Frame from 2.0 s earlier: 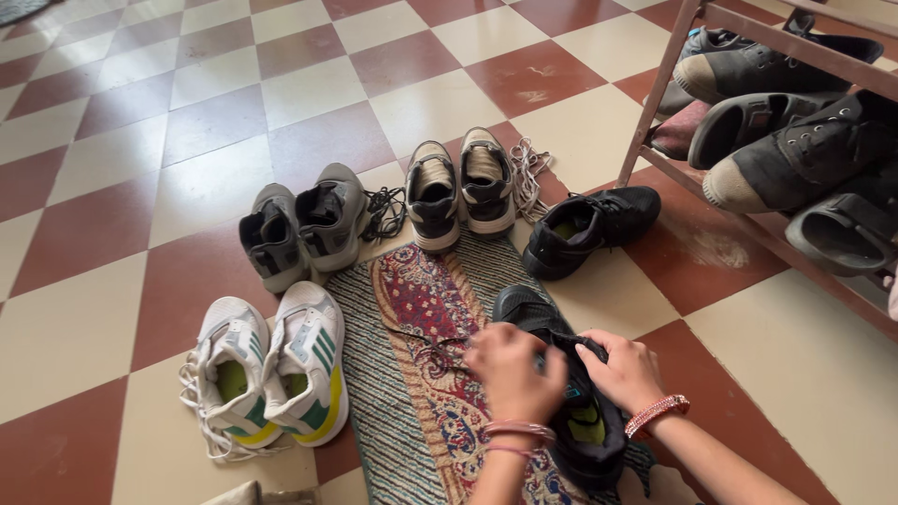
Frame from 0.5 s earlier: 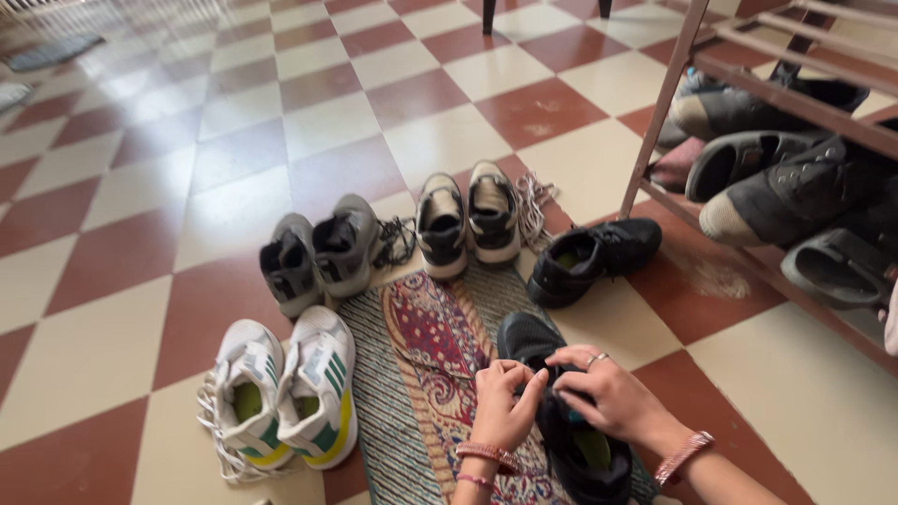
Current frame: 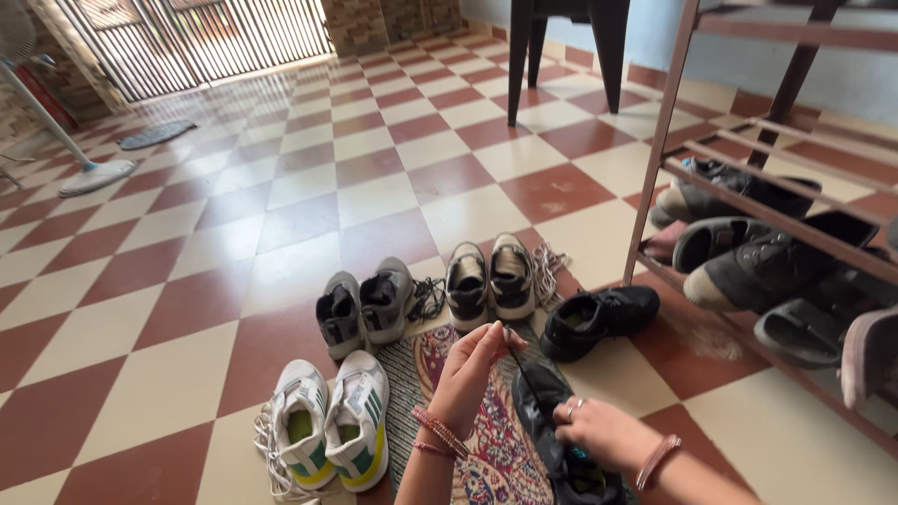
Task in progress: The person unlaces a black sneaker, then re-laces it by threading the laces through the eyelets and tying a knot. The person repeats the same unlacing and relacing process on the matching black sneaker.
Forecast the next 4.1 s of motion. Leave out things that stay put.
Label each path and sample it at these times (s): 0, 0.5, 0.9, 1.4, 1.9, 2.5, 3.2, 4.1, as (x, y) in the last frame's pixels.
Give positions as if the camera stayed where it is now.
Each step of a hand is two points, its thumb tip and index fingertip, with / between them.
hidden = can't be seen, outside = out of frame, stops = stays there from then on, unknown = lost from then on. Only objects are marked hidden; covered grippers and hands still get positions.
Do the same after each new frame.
black sneaker: (558, 435) (554, 446) outside outside outside outside (557, 425) (553, 427)
black shoelace: (519, 365) (515, 354) (523, 356) (526, 271) (530, 246) (553, 370) (553, 394) (550, 394)
left hand: (494, 325)/(514, 342) (495, 324)/(512, 318) (490, 268)/(499, 255) (501, 166)/(507, 151) (510, 132)/(511, 126) (507, 241)/(507, 240) (550, 423)/(535, 410) (539, 405)/(534, 401)
right hand: (563, 439)/(560, 431) (567, 443)/(563, 441) (549, 278)/(525, 288) (541, 153)/(519, 171) (535, 103)/(509, 119) (544, 209)/(539, 227) (566, 415)/(569, 407) (557, 421)/(555, 402)

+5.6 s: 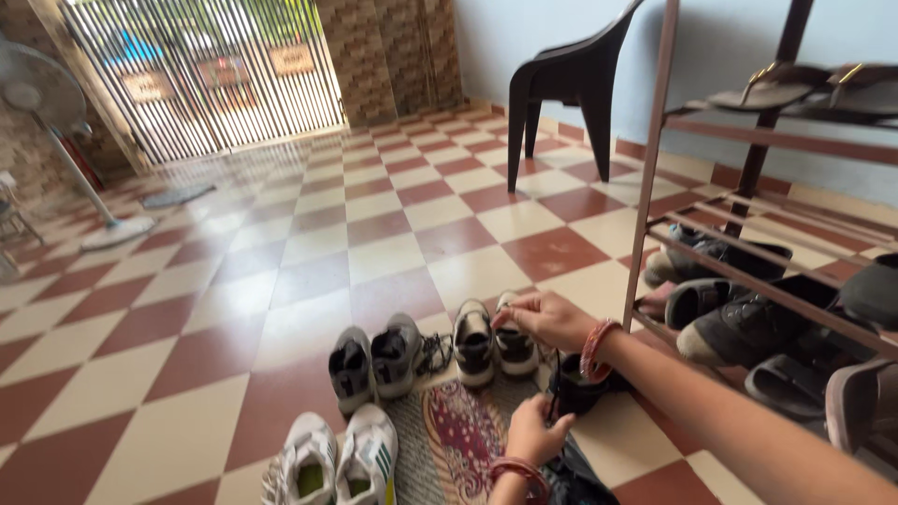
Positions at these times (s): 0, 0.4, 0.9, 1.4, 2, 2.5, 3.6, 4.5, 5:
black sneaker: (572, 474) (557, 445) (556, 441) (552, 466) (552, 466) (552, 466) (561, 485) (572, 490) (573, 476)
black shoelace: (550, 386) (562, 452) (565, 455) (597, 442) (523, 257) (532, 289) (599, 404) (613, 417) (574, 438)
left hand: (572, 417)/(551, 409) (561, 473)/(553, 464) (560, 467)/(556, 465) (524, 410)/(524, 401) (499, 176)/(478, 161) (511, 179)/(511, 167) (505, 404)/(505, 397) (564, 371)/(565, 364) (553, 373)/(555, 366)
right hand: (512, 314)/(500, 327) (576, 475)/(574, 450) (575, 455)/(585, 455) (570, 387)/(561, 382) (514, 162)/(511, 158) (525, 171)/(519, 171) (562, 473)/(559, 444) (574, 456)/(580, 454) (577, 416)/(579, 420)

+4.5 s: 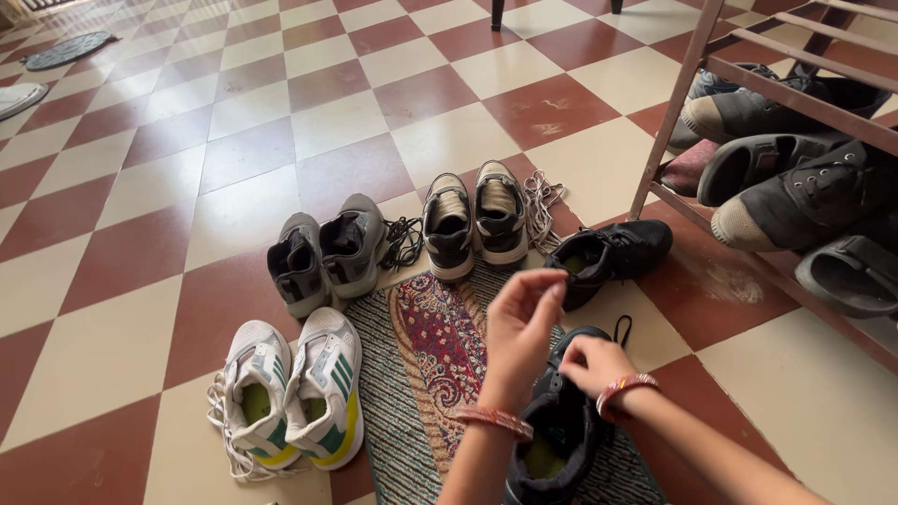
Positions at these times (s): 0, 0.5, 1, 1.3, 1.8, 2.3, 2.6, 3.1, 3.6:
black sneaker: (558, 421) (565, 430) (573, 419) (572, 429) (569, 429) (565, 427) (568, 430) (569, 432) (567, 443)
black shoelace: (617, 334) (565, 362) (626, 349) (625, 340) (558, 365) (580, 347) stops
left hand: (560, 288)/(563, 276) (545, 290)/(548, 279) (543, 389)/(540, 382) (549, 402)/(544, 395) (530, 376)/(526, 376) (491, 351)/(493, 345) (551, 385)/(552, 378) (565, 393)/(571, 382) (594, 385)/(597, 378)
right hand: (560, 367)/(568, 363) (568, 326)/(570, 328) (606, 422)/(583, 409) (582, 414)/(588, 400) (567, 355)/(563, 353) (565, 411)/(586, 388) (593, 421)/(583, 408) (596, 422)/(582, 405) (593, 420)/(590, 408)

